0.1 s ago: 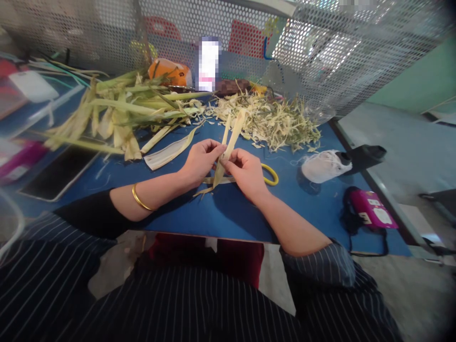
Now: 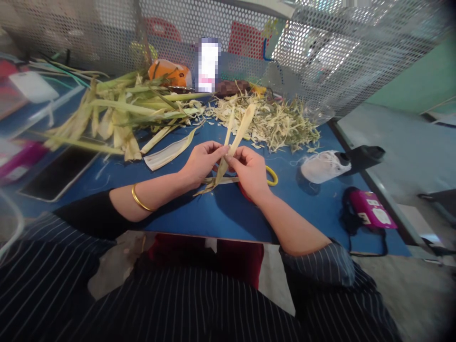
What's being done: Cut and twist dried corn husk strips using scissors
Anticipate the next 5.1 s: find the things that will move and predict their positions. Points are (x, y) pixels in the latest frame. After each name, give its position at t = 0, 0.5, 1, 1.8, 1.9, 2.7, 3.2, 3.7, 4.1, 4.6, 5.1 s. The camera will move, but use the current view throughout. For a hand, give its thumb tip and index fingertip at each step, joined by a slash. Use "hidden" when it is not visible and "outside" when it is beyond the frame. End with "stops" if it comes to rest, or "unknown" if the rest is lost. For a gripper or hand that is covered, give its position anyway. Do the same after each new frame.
split dried corn husk bundle: (233, 148) (273, 143) (324, 102) (225, 154) (223, 157) (221, 141) (226, 156) (216, 145) (225, 162) (225, 162) (230, 155)
left hand: (228, 148)/(226, 155) (210, 138)/(210, 145) (203, 127)/(201, 133) (229, 144)/(228, 152) (228, 145)/(225, 155) (209, 127)/(206, 137) (228, 156)/(224, 160) (224, 144)/(227, 154) (232, 160)/(234, 167) (233, 156)/(234, 169) (230, 157)/(233, 170)
right hand: (225, 158)/(231, 162) (243, 162)/(237, 163) (290, 133)/(285, 144) (226, 155)/(230, 162) (221, 160)/(225, 160) (241, 151)/(242, 164) (236, 157)/(235, 162) (266, 131)/(260, 135) (243, 144)/(241, 145) (239, 146)/(239, 148) (247, 142)/(246, 146)

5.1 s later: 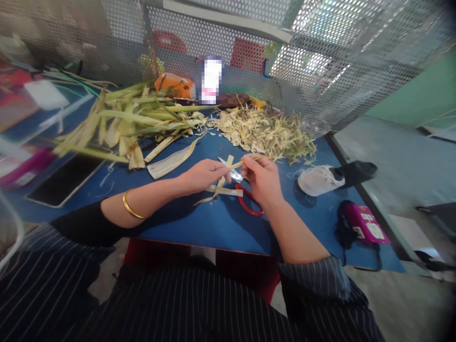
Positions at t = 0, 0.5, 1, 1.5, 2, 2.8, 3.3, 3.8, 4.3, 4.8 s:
split dried corn husk bundle: (230, 168) (214, 142) (215, 156) (225, 167) (228, 164) (213, 142) (194, 133) (216, 164) (222, 163) (232, 165)
narrow dried corn husk strip: (220, 183) (222, 185) (238, 165) (237, 163) (235, 158) hidden hidden hidden hidden hidden
narrow dried corn husk strip: (212, 189) (212, 189) (212, 189) (212, 189) (212, 189) (212, 189) (235, 165) (225, 164) (231, 164) hidden
left hand: (230, 170)/(232, 183) (216, 150)/(216, 158) (223, 157)/(227, 163) (231, 166)/(233, 177) (230, 165)/(227, 179) (215, 148)/(215, 158) (200, 136)/(205, 143) (223, 164)/(224, 171) (226, 165)/(226, 175) (231, 167)/(227, 180)
right hand: (246, 157)/(246, 159) (228, 178)/(222, 180) (244, 159)/(243, 159) (232, 165)/(232, 166) (231, 164)/(232, 166) (232, 172)/(233, 169) (233, 167)/(236, 171) (220, 176)/(224, 178) (222, 173)/(226, 173) (246, 157)/(247, 159)

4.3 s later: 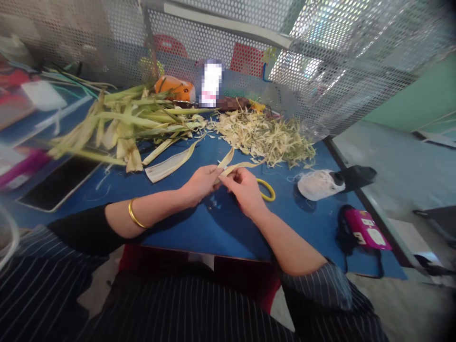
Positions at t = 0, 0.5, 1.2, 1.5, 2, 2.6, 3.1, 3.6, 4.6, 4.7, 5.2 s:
split dried corn husk bundle: (222, 166) (232, 169) (239, 166) (231, 165) (238, 171) (208, 174) (217, 171) (218, 173) (221, 176) stops
left hand: (226, 168)/(225, 179) (230, 171)/(226, 184) (230, 170)/(218, 183) (220, 170)/(209, 181) (232, 167)/(228, 184) (226, 166)/(223, 177) (224, 143)/(229, 149) (227, 143)/(224, 146) (249, 165)/(248, 178) (249, 169)/(248, 179) (245, 167)/(241, 175)
right hand: (221, 177)/(225, 177) (246, 161)/(247, 163) (256, 157)/(256, 158) (248, 161)/(249, 162) (232, 169)/(233, 171) (249, 159)/(248, 160) (215, 181)/(208, 188) (214, 185)/(214, 191) (252, 160)/(254, 163) (251, 162)/(253, 163) (263, 154)/(257, 155)

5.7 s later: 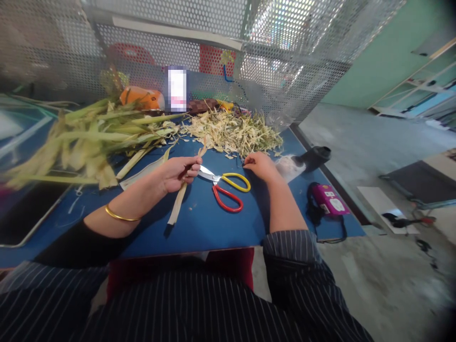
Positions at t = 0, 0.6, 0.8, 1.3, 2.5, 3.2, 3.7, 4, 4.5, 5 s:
split dried corn husk bundle: (186, 183) (183, 185) (182, 186) (185, 195) (179, 184) (180, 183) (179, 182) (173, 179) stops
scissors with red and yellow handles: (222, 184) (222, 184) (222, 184) (222, 184) (220, 186) (261, 200) (248, 187) (247, 191) (237, 200) (237, 200)
white thread spool: (290, 167) (290, 167) (281, 165) (266, 160) (270, 162) stops
thin white thread: (243, 163) (244, 158) (219, 166) (198, 188) (199, 165) (203, 164) (203, 164) (196, 170) (198, 168) (199, 167)
left hand: (201, 160)/(197, 163) (199, 164)/(196, 167) (199, 168)/(199, 171) (206, 176)/(206, 182) (194, 162)/(194, 164) (193, 161)/(195, 163) (194, 161)/(195, 164) (190, 157)/(191, 161) (192, 158)/(192, 162) (193, 160)/(193, 163)
right hand: (245, 166)/(245, 165) (243, 158)/(243, 159) (220, 168)/(221, 169) (192, 204)/(191, 204) (227, 195)/(227, 178) (264, 196)/(254, 195) (248, 174)/(243, 186) (241, 188)/(243, 189) (250, 178)/(263, 176) (275, 160)/(278, 149)

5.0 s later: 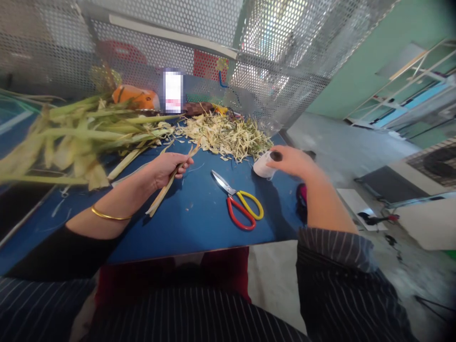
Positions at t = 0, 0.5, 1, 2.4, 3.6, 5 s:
split dried corn husk bundle: (170, 181) (173, 180) (173, 182) (176, 180) (184, 187) (185, 181)
thin white thread: (197, 167) (198, 166) (198, 167) hidden hidden (206, 164)
left hand: (190, 161)/(191, 163) (192, 161)/(193, 165) (192, 161)/(193, 166) (198, 163)/(199, 171) (207, 168)/(207, 178) (204, 163)/(205, 171)
right hand: (268, 162)/(270, 152) (250, 165)/(252, 163) (251, 169)/(249, 167) (201, 168)/(202, 173) (206, 162)/(205, 165) (210, 162)/(209, 166)

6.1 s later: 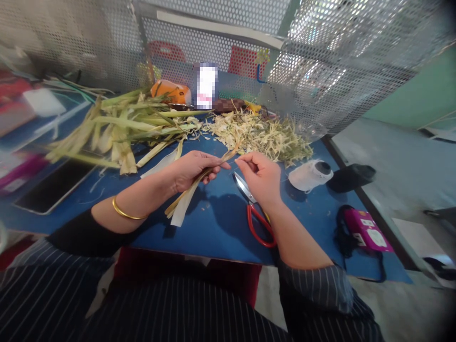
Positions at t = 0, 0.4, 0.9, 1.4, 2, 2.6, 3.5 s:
split dried corn husk bundle: (198, 181) (197, 181) (197, 176) (198, 162) (205, 163) (197, 164) (196, 163)
thin white thread: (233, 164) (236, 164) (235, 172) (222, 166) (225, 165) (220, 169) (220, 163)
left hand: (224, 162)/(229, 168) (223, 163)/(227, 170) (219, 179)/(223, 187) (216, 156)/(219, 164) (218, 157)/(223, 165) (217, 158)/(219, 163) (217, 154)/(220, 159)
right hand: (238, 161)/(238, 165) (246, 157)/(245, 163) (243, 163)/(243, 168) (227, 173)/(226, 178) (227, 172)/(228, 179) (217, 187)/(219, 195) (222, 175)/(221, 183)

